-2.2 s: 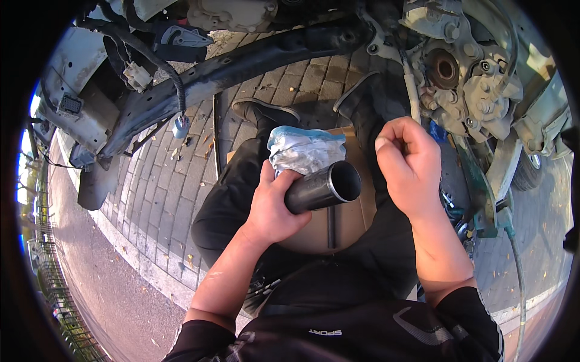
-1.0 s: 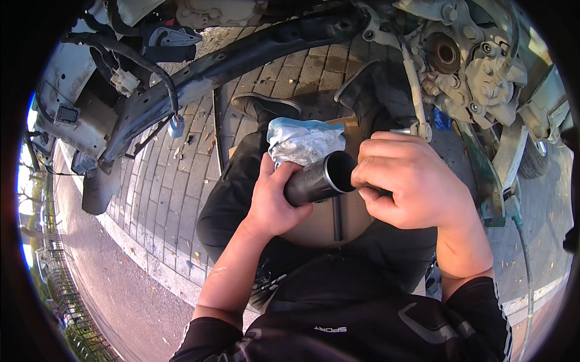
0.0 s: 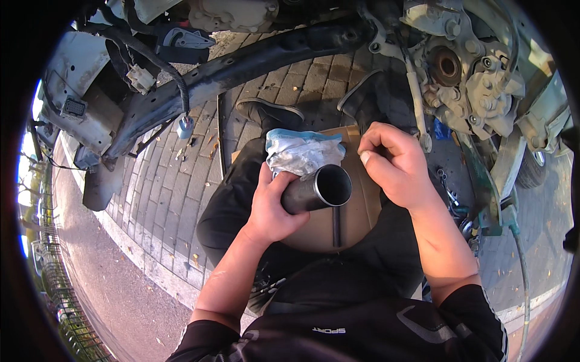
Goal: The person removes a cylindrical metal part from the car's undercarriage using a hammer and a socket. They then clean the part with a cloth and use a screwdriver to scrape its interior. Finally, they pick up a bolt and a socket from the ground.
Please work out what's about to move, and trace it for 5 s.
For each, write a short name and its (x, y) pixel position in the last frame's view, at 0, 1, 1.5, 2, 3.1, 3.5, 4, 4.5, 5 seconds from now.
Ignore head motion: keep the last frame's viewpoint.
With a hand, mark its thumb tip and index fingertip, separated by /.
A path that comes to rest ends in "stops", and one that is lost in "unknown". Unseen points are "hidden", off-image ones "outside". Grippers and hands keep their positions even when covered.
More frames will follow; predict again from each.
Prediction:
black metal tube with silver rim: (314, 191) (277, 173) (336, 182) (334, 190) (317, 178) (325, 181) (323, 173) (309, 180) (326, 191)
white and blue striped cloth: (304, 151) (352, 119) (368, 124) (365, 124) (357, 150) (357, 151) (355, 150) (339, 219) (339, 219)
left hand: (301, 209)/(299, 177) (298, 197)/(294, 173) (347, 218)/(340, 188) (340, 225)/(354, 200) (326, 182)/(310, 155) (313, 166)/(306, 152) (325, 176)/(306, 151) (317, 219)/(324, 188) (328, 229)/(334, 196)
right hand: (367, 149)/(369, 153) (376, 123)/(350, 105) (353, 149)/(337, 119) (374, 142)/(335, 119) (321, 209)/(316, 172) (313, 217)/(311, 176) (318, 202)/(318, 158) (368, 143)/(372, 142) (348, 148)/(350, 143)

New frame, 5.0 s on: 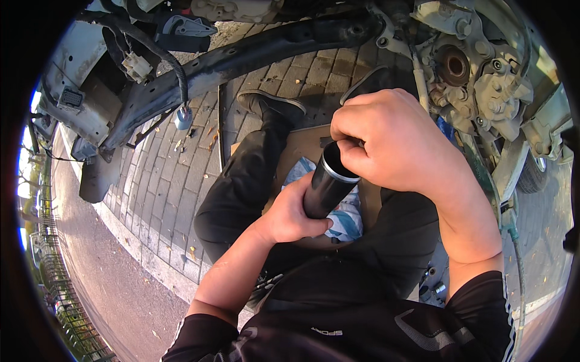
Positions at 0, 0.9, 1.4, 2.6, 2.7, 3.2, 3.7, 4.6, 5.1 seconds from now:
left hand: (328, 226)/(335, 193) (325, 228)/(331, 190) (324, 228)/(328, 196) (317, 232)/(325, 210) (318, 232)/(325, 210) (320, 234)/(327, 201) (319, 237)/(327, 208) (321, 241)/(343, 198) (337, 229)/(343, 188)
right hand: (352, 144)/(354, 139) (361, 148)/(360, 143) (367, 159)/(374, 155) (372, 126)/(361, 113) (361, 138)/(353, 128) (352, 161)/(348, 154) (354, 164)/(357, 154) (325, 206)/(315, 164) (313, 200)/(328, 151)

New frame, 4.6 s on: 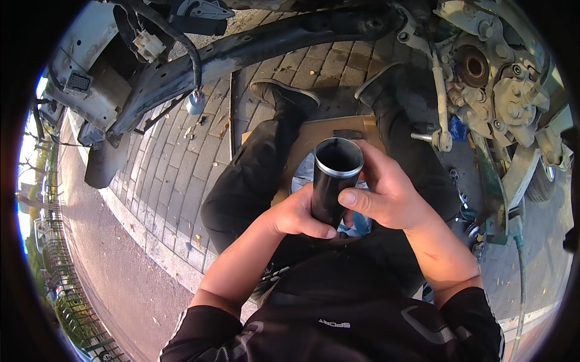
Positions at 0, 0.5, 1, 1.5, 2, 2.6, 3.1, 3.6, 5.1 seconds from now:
black metal tube with silver rim: (333, 187) (339, 181) (335, 181) (326, 173) (325, 172) (341, 170) (345, 175) (349, 174) (353, 186)
left hand: (332, 235)/(356, 193) (348, 224)/(356, 182) (345, 226)/(353, 182) (356, 207)/(351, 171) (352, 212)/(352, 169) (360, 209)/(350, 160) (363, 210)/(332, 165) (357, 211)/(325, 169) (357, 226)/(336, 169)
right hand: (341, 200)/(330, 156) (328, 193)/(344, 144) (317, 208)/(326, 163) (300, 195)/(331, 149) (304, 192)/(334, 148) (340, 185)/(336, 140) (366, 177)/(333, 143) (372, 192)/(341, 145) (367, 210)/(344, 150)

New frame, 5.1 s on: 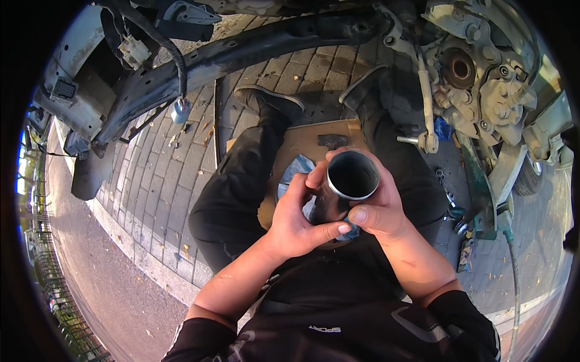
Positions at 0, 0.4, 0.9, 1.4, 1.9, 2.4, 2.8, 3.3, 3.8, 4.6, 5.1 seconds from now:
black metal tube with silver rim: (341, 192) (330, 188) (334, 186) (334, 185) (330, 182) (320, 183) (320, 184) (330, 181) (333, 178) (328, 193) (321, 185)
left hand: (347, 231)/(324, 175) (333, 208)/(305, 183) (331, 209)/(307, 184) (332, 209)/(307, 184) (340, 208)/(323, 178) (338, 216)/(338, 199) (339, 217)/(340, 197) (344, 215)/(323, 175) (346, 215)/(322, 171) (338, 205)/(324, 169) (316, 190)/(308, 159)
right hand: (357, 216)/(331, 156) (333, 211)/(326, 152) (344, 204)/(330, 150) (344, 203)/(329, 150) (310, 206)/(323, 160) (293, 207)/(319, 158) (291, 209)/(320, 157) (341, 178)/(335, 147) (357, 177)/(334, 145) (341, 235)/(322, 161) (333, 224)/(326, 154)

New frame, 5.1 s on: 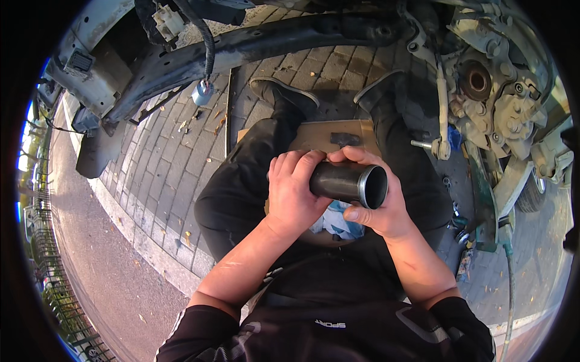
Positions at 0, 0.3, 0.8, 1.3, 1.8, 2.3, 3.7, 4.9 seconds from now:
black metal tube with silver rim: (335, 181) (331, 180) (324, 175) (324, 174) (325, 182) (310, 177) (318, 170) (305, 163)
left hand: (329, 186)/(324, 154) (326, 183)/(318, 153) (322, 185)/(316, 152) (323, 187)/(317, 151) (325, 203)/(324, 164) (324, 200)/(325, 169) (327, 202)/(311, 172) (308, 180)/(301, 143)
right hand: (346, 219)/(344, 151) (349, 215)/(350, 153) (361, 201)/(353, 147) (366, 195)/(351, 145) (331, 206)/(327, 166) (457, 227)/(457, 224) (412, 176)/(415, 174) (390, 217)/(392, 212)

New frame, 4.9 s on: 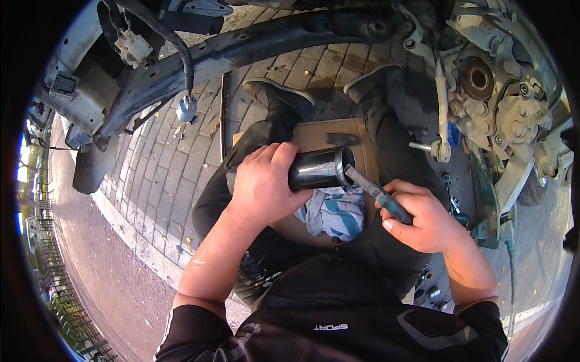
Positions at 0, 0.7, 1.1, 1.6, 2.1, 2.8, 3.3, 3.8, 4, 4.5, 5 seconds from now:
black metal tube with silver rim: (299, 170) (297, 171) (294, 170) (299, 172) (298, 172) (302, 181) (302, 185) (289, 176) (284, 175) (284, 173) (299, 184)
green-handled pliers: (379, 195) (375, 195) (372, 193) (374, 193) (374, 196) (370, 215) (363, 228) (373, 214) (373, 214) (373, 216) (371, 226)
left hand: (303, 187)/(295, 150) (301, 186)/(292, 153) (299, 187)/(288, 154) (302, 188)/(292, 155) (301, 188)/(291, 157) (302, 195)/(303, 164) (301, 200)/(309, 165) (290, 187)/(300, 158) (286, 184)/(298, 156) (290, 180)/(301, 164) (297, 195)/(311, 168)
right hand: (388, 224)/(390, 218) (374, 225)/(392, 210) (370, 222)/(386, 212) (371, 227)/(378, 219) (371, 228)/(380, 221) (372, 253)/(378, 248) (373, 262)/(376, 257) (378, 249)/(384, 239) (378, 249)/(384, 237) (378, 240)/(388, 224) (370, 239)/(374, 226)

